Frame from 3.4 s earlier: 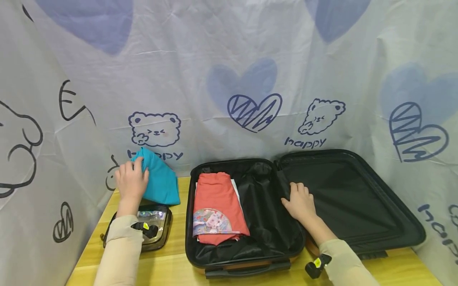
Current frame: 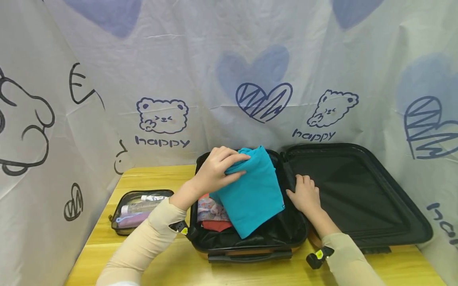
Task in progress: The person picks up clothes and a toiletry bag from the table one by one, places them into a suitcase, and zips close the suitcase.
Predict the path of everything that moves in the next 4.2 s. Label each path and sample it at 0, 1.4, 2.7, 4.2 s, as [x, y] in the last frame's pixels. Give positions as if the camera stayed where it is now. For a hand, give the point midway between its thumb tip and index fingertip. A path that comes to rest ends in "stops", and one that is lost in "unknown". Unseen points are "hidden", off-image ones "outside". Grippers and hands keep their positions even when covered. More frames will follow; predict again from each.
folded teal garment: [250, 190] [225, 194] [224, 192] [222, 187]
left hand: [244, 164] [224, 166] [225, 166] [222, 198]

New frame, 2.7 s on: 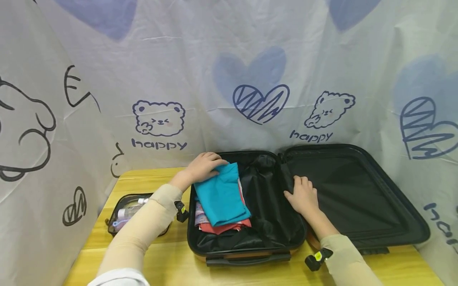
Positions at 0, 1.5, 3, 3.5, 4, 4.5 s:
left hand: [223, 168] [220, 200] [226, 191] [214, 181] unknown

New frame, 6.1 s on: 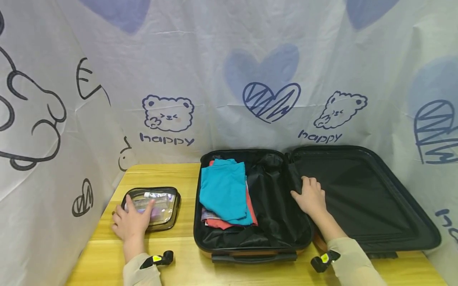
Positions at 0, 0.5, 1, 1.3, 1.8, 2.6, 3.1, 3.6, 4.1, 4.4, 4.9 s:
clear toiletry bag with black trim: [149, 208] [148, 208] [149, 208] [151, 207] [158, 203] [161, 194] [174, 181] [201, 180] [219, 183] [230, 182] [245, 182]
left hand: [143, 194] [139, 197] [135, 195] [134, 191] [144, 177] [165, 163] [175, 154] [197, 148] [224, 152] [240, 151] [257, 152]

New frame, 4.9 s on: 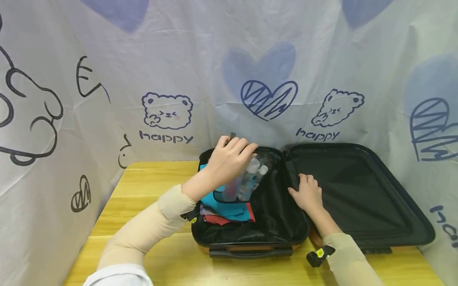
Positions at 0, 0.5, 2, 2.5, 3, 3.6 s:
clear toiletry bag with black trim: [240, 177] [253, 176] [262, 188] [263, 187] stops
left hand: [253, 149] [260, 149] [266, 180] [262, 178] [265, 176] [262, 180]

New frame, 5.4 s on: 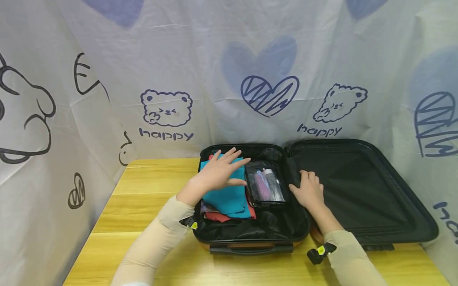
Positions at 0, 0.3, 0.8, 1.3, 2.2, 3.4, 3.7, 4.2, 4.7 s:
pink suitcase lid with black lining: [359, 191] [359, 191] [359, 191] [359, 191] [359, 191] [359, 192] [359, 192] [363, 188] [371, 173]
left hand: [245, 170] [229, 167] [204, 172] [199, 180] [201, 182] unknown

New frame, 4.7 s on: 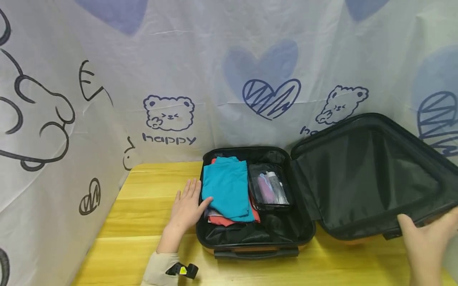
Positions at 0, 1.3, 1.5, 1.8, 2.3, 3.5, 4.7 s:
pink suitcase lid with black lining: [375, 176] [323, 141] [308, 152] [292, 158] [274, 167] [260, 181] [258, 183]
right hand: [426, 202] [317, 191] [300, 195] [287, 196] [268, 207] [245, 229] [302, 193]

